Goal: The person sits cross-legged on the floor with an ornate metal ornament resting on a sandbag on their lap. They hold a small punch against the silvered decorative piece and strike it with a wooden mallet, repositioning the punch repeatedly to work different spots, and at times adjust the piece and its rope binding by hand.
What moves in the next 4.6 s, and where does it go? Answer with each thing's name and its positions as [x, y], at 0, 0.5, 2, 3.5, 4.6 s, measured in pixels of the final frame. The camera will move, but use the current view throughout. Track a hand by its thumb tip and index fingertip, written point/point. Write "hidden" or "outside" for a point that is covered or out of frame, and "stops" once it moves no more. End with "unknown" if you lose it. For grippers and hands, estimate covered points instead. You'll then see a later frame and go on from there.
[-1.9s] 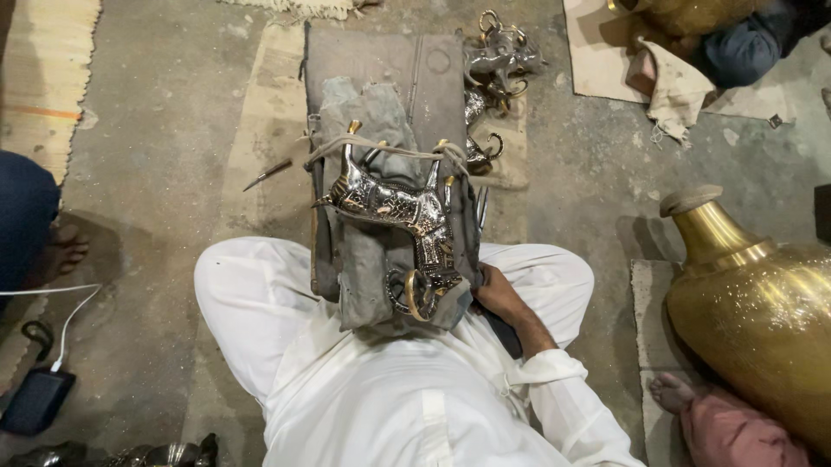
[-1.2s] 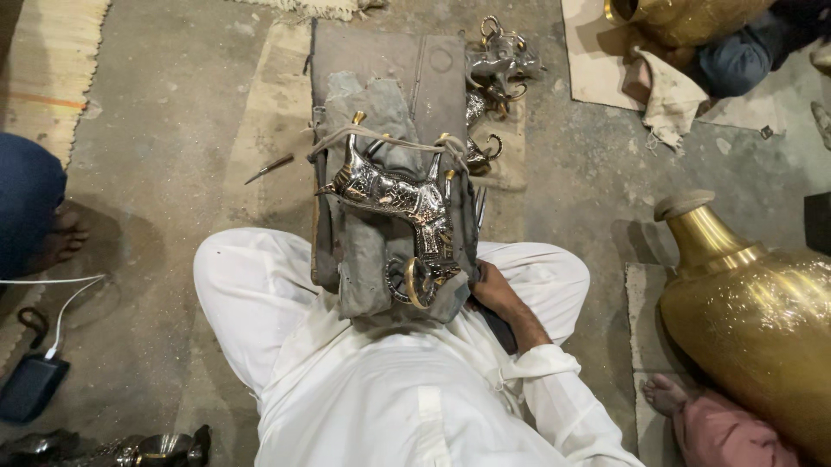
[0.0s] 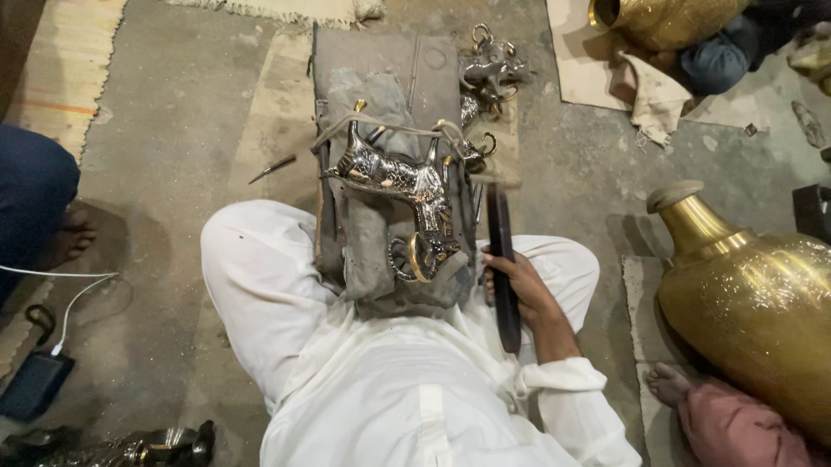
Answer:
dark wooden mallet stick: [503, 267] [546, 290] [537, 281] [514, 125] [527, 153]
small brown-handled punch: hidden hidden [395, 160] [414, 158] [424, 162]
left hand: [272, 247]/[271, 216] [184, 270]/[154, 243] [402, 178]/[397, 149] [416, 180]/[412, 145] [424, 183]/[424, 152]
right hand: [486, 258]/[482, 253] [532, 279]/[527, 279] [524, 276]/[516, 276] [516, 157]/[509, 118] [524, 162]/[533, 140]

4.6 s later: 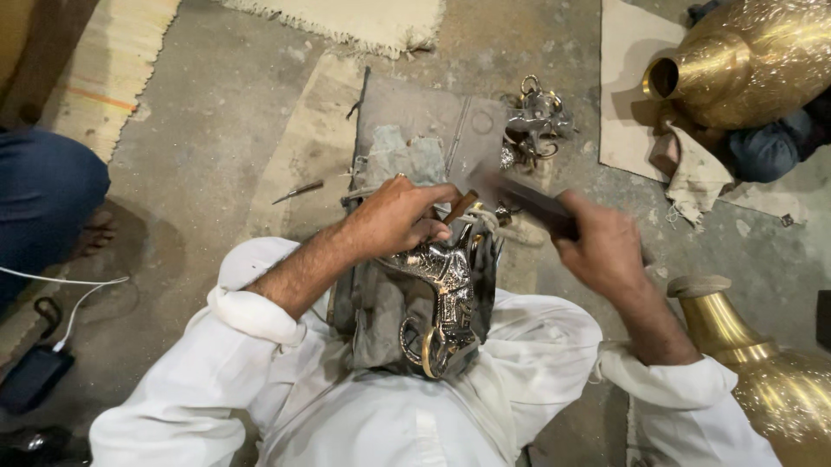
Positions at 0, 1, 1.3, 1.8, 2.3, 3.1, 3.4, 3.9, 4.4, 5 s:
dark wooden mallet stick: [558, 218] [573, 225] [590, 220] [563, 256] [551, 283] [556, 279] [595, 274] [598, 271] [573, 280] [603, 285]
small brown-handled punch: [453, 214] [456, 226] [458, 227] [444, 209] [445, 247] [446, 247] [448, 246] [448, 248] [451, 250] [457, 250]
left hand: [450, 235]/[455, 204] [451, 249]/[464, 216] [451, 249]/[462, 218] [442, 233]/[454, 197] [436, 265]/[455, 239] [437, 259]/[454, 238] [440, 260]/[460, 240] [442, 261]/[460, 241] [440, 261]/[463, 244] [433, 262]/[469, 245]
right hand: [553, 226]/[567, 206] [562, 237]/[571, 219] [563, 235]/[577, 219] [545, 274]/[563, 250] [525, 309]/[530, 282] [566, 285]/[570, 258] [577, 282]/[588, 253] [576, 279]/[594, 259] [580, 284]/[592, 262] [581, 293]/[592, 265]

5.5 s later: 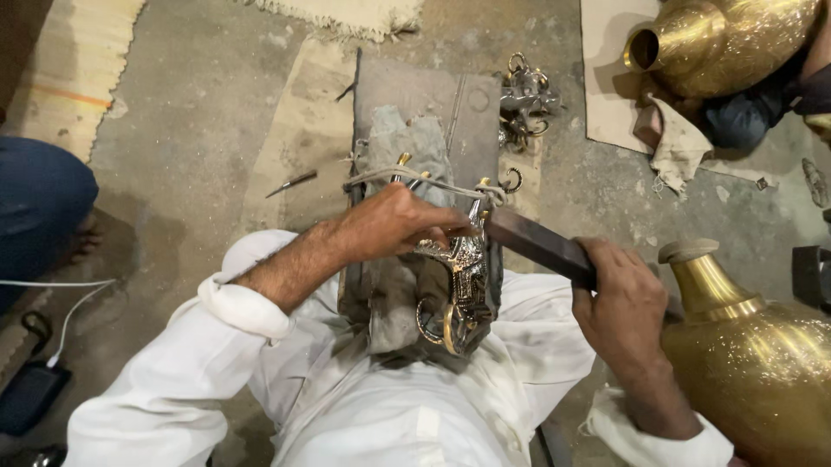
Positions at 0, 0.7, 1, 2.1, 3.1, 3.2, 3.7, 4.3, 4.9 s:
dark wooden mallet stick: [574, 262] [568, 251] [580, 242] [576, 250] [613, 249] [574, 250] [587, 242] [601, 243] [581, 258]
left hand: [432, 239]/[470, 222] [435, 248]/[463, 221] [444, 244]/[468, 218] [435, 234]/[477, 216] [443, 237]/[468, 216] [434, 235]/[467, 217] [444, 236]/[466, 216] [446, 241]/[472, 219] [451, 243]/[477, 224]
right hand: [579, 275]/[578, 243] [574, 258]/[578, 234] [575, 255]/[582, 224] [582, 258]/[591, 233] [573, 251]/[590, 231] [577, 260]/[582, 232] [571, 250]/[585, 228] [573, 251]/[590, 226] [582, 266]/[593, 239]

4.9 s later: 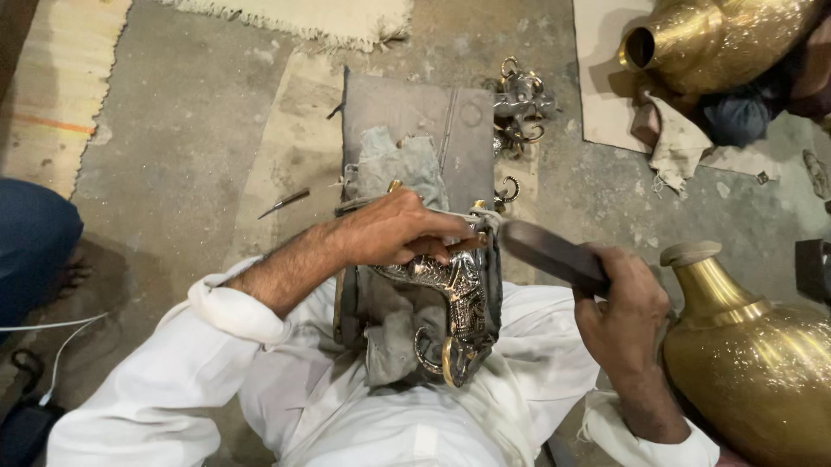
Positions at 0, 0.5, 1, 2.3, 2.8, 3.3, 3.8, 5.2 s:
dark wooden mallet stick: [582, 269] [568, 270] [510, 299] [555, 268] [555, 270] [531, 277] [513, 228] [516, 104]
small brown-handled punch: [461, 245] [444, 211] [461, 224] [463, 241] [463, 237] [426, 193] [400, 208] [409, 207]
left hand: [448, 260]/[474, 239] [441, 220]/[461, 204] [450, 250]/[469, 210] [447, 259]/[475, 230] [448, 260]/[476, 225] [430, 219]/[432, 182] [415, 225]/[390, 204] [424, 223]/[400, 202]
right hand: [582, 276]/[593, 249] [572, 286]/[574, 256] [489, 330]/[494, 310] [553, 277]/[566, 255] [554, 279]/[566, 257] [516, 301]/[527, 280] [505, 253]/[506, 222] [519, 131]/[509, 103]

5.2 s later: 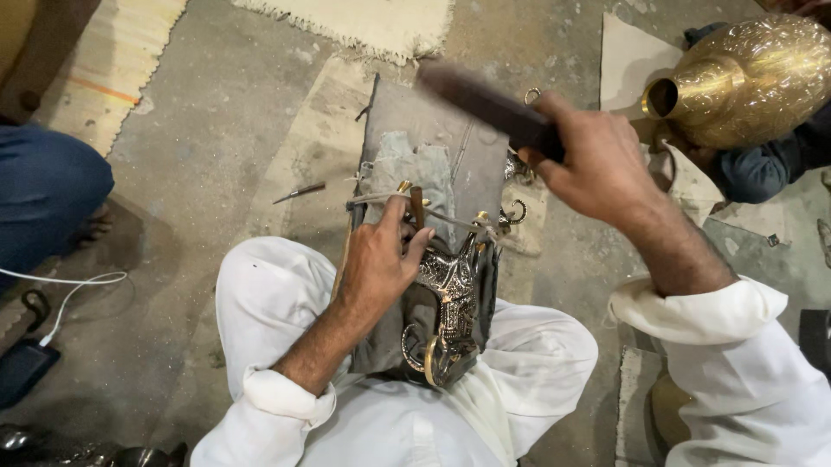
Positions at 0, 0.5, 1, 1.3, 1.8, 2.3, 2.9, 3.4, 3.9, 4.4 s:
dark wooden mallet stick: [532, 130] [538, 166] [546, 153] [552, 152] [550, 145] [545, 190] [550, 254] [588, 242] [580, 253] [577, 267]
small brown-handled punch: [417, 213] [418, 219] [418, 218] [417, 216] [417, 215] [387, 194] [453, 234] [460, 238] [461, 240] [464, 244]
left hand: [429, 231]/[410, 207] [432, 235]/[411, 216] [429, 230]/[408, 216] [431, 231]/[410, 216] [432, 234]/[413, 216] [408, 218]/[396, 195] [444, 253]/[459, 226] [443, 250]/[465, 229] [444, 258]/[466, 233] [446, 257]/[470, 234]
right hand: [532, 156]/[526, 128] [540, 184]/[524, 145] [547, 156]/[523, 138] [543, 152]/[520, 141] [548, 152]/[523, 130] [541, 218]/[537, 175] [537, 268]/[549, 251] [551, 249]/[570, 240] [563, 265]/[573, 245] [575, 269]/[583, 248]

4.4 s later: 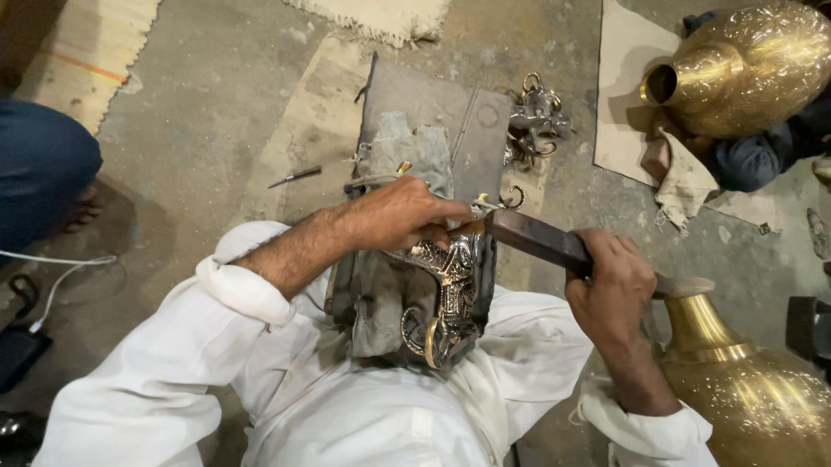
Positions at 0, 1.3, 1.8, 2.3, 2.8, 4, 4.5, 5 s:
dark wooden mallet stick: [574, 253] [560, 243] [563, 239] [575, 235] [557, 241] [599, 235] [564, 248] [525, 219]
small brown-handled punch: [462, 230] [450, 229] [450, 231] [443, 224] [439, 234] [442, 239] [422, 219] [398, 230]
left hand: [444, 243]/[468, 220] [438, 241]/[456, 214] [430, 246]/[456, 219] [438, 242]/[452, 214] [424, 251]/[445, 227] [429, 248]/[454, 228] [435, 236]/[438, 206] [422, 236]/[407, 214]
right hand: [572, 255]/[580, 234] [560, 244]/[567, 222] [564, 241]/[570, 223] [570, 242]/[580, 222] [556, 252]/[561, 230] [565, 248]/[580, 225] [560, 258]/[559, 236] [521, 236]/[525, 205]

